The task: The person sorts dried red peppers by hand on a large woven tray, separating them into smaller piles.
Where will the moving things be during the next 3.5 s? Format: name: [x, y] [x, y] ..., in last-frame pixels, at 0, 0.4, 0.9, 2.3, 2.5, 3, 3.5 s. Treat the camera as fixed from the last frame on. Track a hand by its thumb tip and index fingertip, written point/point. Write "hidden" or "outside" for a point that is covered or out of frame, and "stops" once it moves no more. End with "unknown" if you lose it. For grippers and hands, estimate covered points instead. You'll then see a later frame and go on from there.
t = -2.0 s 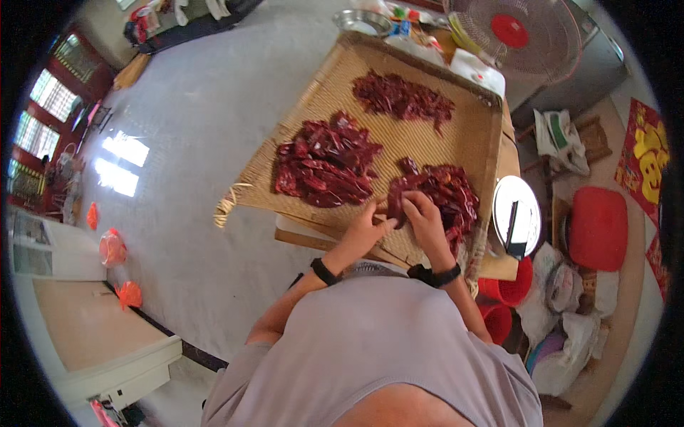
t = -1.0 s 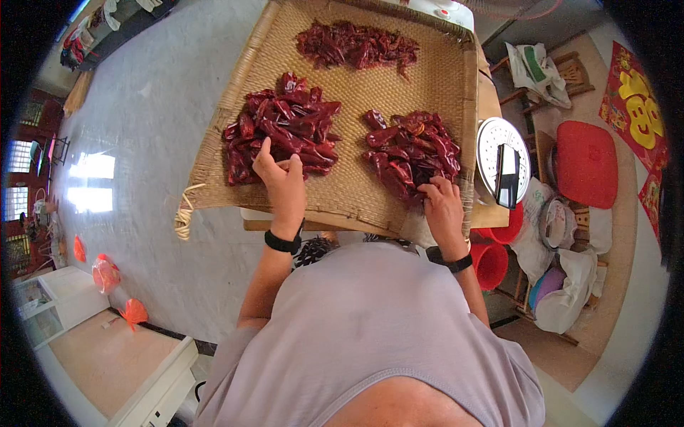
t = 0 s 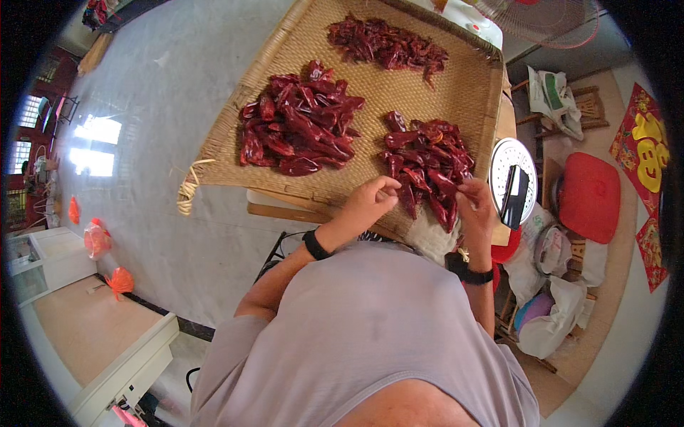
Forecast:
smooth dried red pepper: [407, 200] [351, 169] [320, 143] [320, 150] [320, 150] [320, 150] hidden
slender dried red pepper: hidden [406, 196] [406, 196] [406, 196] [407, 194] [391, 185] hidden
left hand: [394, 196]/[397, 185] [357, 171]/[356, 164] [335, 165]/[323, 146] [490, 382]/[511, 384] [504, 377]/[504, 379] [378, 183]/[386, 163] [326, 143]/[312, 117]
right hand: [458, 194]/[461, 184] [429, 189]/[430, 175] [440, 183]/[442, 170] [433, 185]/[438, 175] [423, 187]/[426, 176] [398, 193]/[400, 180] [406, 200]/[417, 187]

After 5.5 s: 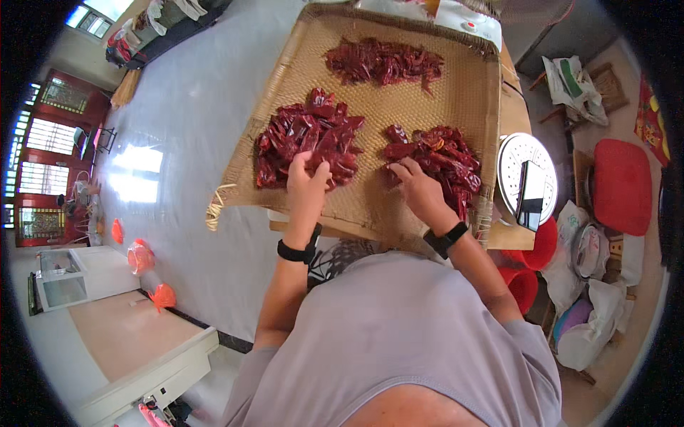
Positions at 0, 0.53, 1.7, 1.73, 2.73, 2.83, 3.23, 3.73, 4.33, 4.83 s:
dark red dried pepper: hidden [396, 151] [385, 154] [380, 160] hidden hidden hidden hidden hidden hidden
broad glossy dried red pepper: [395, 135] [395, 135] [395, 135] [395, 135] [390, 141] [373, 152] [375, 168] [354, 133] stops
dark red dried pepper: hidden hidden hidden hidden hidden hidden hidden [395, 170] [401, 166] [394, 189]
left hand: [327, 163]/[317, 152] [364, 177]/[365, 163] [373, 171]/[370, 153] [376, 173]/[372, 156] [368, 163]/[362, 148] [374, 165]/[367, 152] [376, 175]/[377, 158] [354, 143]/[349, 121] [376, 183]/[377, 168] [387, 190]/[381, 183]
right hand: [406, 182]/[396, 165] [398, 180]/[396, 171] [388, 157]/[390, 143] [384, 161]/[384, 150] [388, 155]/[393, 144] [379, 164]/[379, 158] [394, 165]/[389, 165] [406, 187]/[402, 172] [410, 175]/[413, 158] [402, 174]/[402, 171]

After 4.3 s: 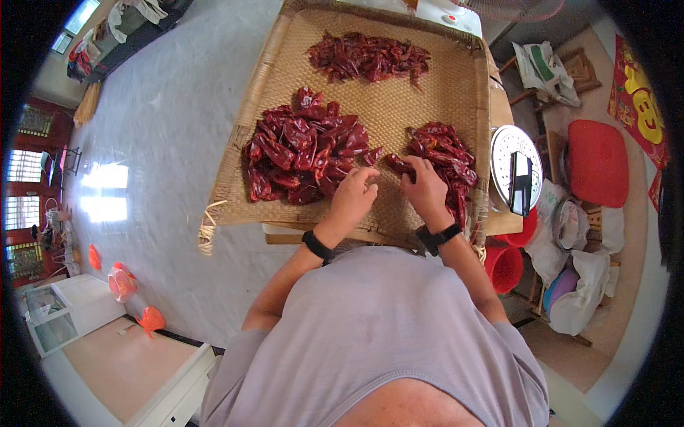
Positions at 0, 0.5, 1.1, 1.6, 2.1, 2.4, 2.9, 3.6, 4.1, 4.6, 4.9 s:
dark red dried pepper: [398, 164] [394, 189] hidden hidden hidden hidden hidden hidden hidden hidden hidden
wide dried red pepper: hidden hidden hidden hidden hidden hidden hidden [421, 158] [422, 155] [413, 159] [391, 176]
left hand: [375, 184]/[375, 168] [386, 190]/[379, 183] [374, 197]/[376, 181] [379, 185]/[374, 163] [365, 176]/[365, 158] [384, 184]/[382, 161] [352, 158]/[340, 136] [381, 192]/[379, 177] [364, 184]/[363, 176] [390, 196]/[386, 185] [381, 185]/[376, 181]
right hand: [407, 173]/[410, 155] [403, 174]/[401, 170] [396, 170]/[397, 148] [382, 172]/[388, 165] [452, 168]/[453, 158] [421, 160]/[418, 153] [408, 191]/[410, 177] [410, 199]/[409, 189] [420, 171]/[433, 154] [419, 175]/[419, 165] [407, 185]/[404, 183]

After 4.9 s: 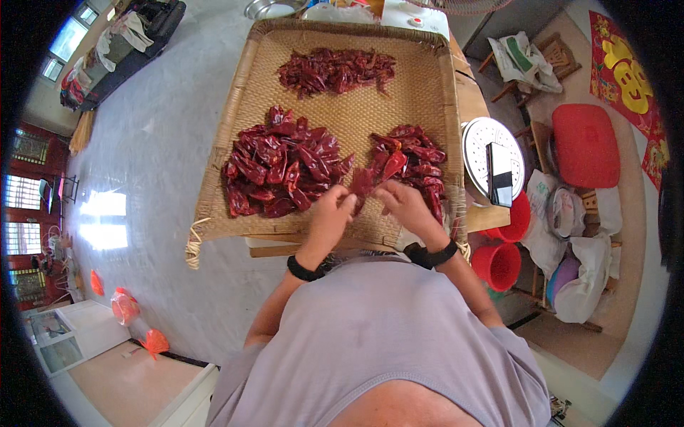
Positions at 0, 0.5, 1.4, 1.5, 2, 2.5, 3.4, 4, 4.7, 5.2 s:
long bright red dried pepper: [394, 164] [396, 164] [397, 175] [374, 186] [312, 149] [297, 126] stops
dark red dried pepper: hidden hidden hidden hidden [386, 153] [350, 174] hidden hidden hidden hidden
left hand: [353, 192]/[349, 189] [311, 162]/[305, 150] [361, 193]/[357, 183] [362, 192]/[358, 180] [312, 166]/[298, 144] [351, 183]/[343, 183] [339, 186]/[337, 173] [353, 214]/[358, 197] [337, 207]/[330, 192] [360, 212]/[356, 195]
right hand: [379, 189]/[377, 188] [402, 166]/[406, 148] [401, 182]/[403, 172] [388, 189]/[389, 183] [395, 165]/[400, 155] [364, 189]/[364, 182] [367, 144]/[365, 131] [378, 163]/[375, 149] [397, 190]/[394, 173] [435, 203]/[444, 191]

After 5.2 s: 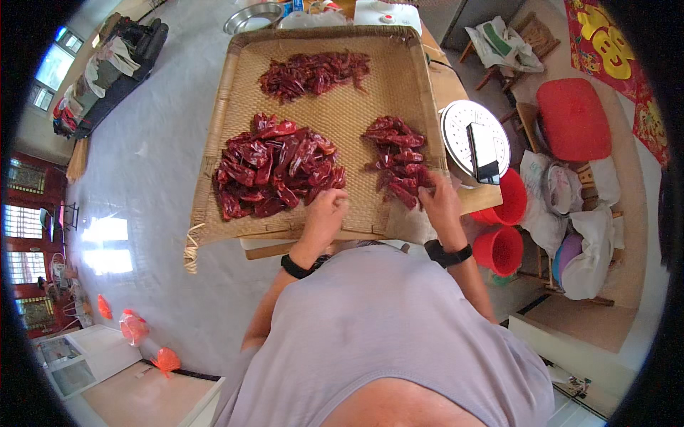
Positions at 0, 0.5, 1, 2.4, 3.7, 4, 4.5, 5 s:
left hand: [348, 204]/[343, 188] [339, 198]/[333, 183] [337, 203]/[333, 188] [342, 210]/[340, 187] [356, 201]/[355, 189] [349, 197]/[349, 192] [354, 195]/[351, 179] [345, 175]/[334, 155]
right hand: [422, 188]/[429, 175] [414, 197]/[416, 186] [408, 199]/[408, 186] [413, 173]/[419, 154] [370, 171]/[364, 156] [402, 184]/[396, 161] [381, 168]/[381, 151] [396, 185]/[395, 168]

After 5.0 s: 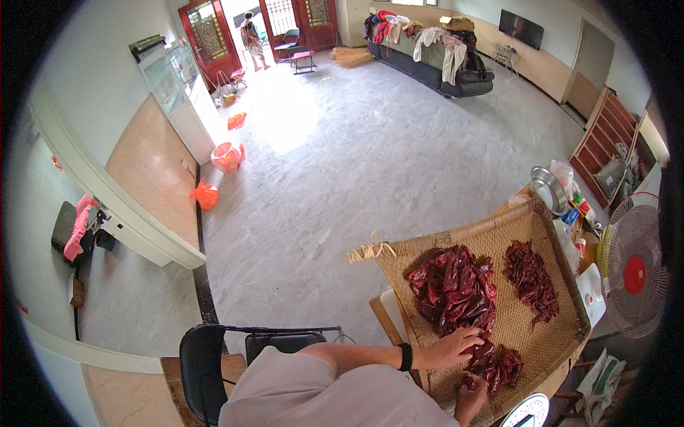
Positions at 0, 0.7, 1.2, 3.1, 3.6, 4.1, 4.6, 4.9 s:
left hand: [468, 354]/[482, 340] [473, 335]/[483, 322] [458, 342]/[461, 338] [435, 353]/[445, 344] [438, 353]/[452, 343] [448, 363]/[470, 342] [449, 348]/[463, 337] [450, 346]/[465, 332]
right hand: [464, 388]/[477, 381] [457, 373]/[471, 366] [482, 391]/[498, 387] [479, 379]/[494, 367] [486, 364]/[501, 355] [475, 361]/[491, 351] [467, 361]/[473, 350] [475, 362]/[491, 350]

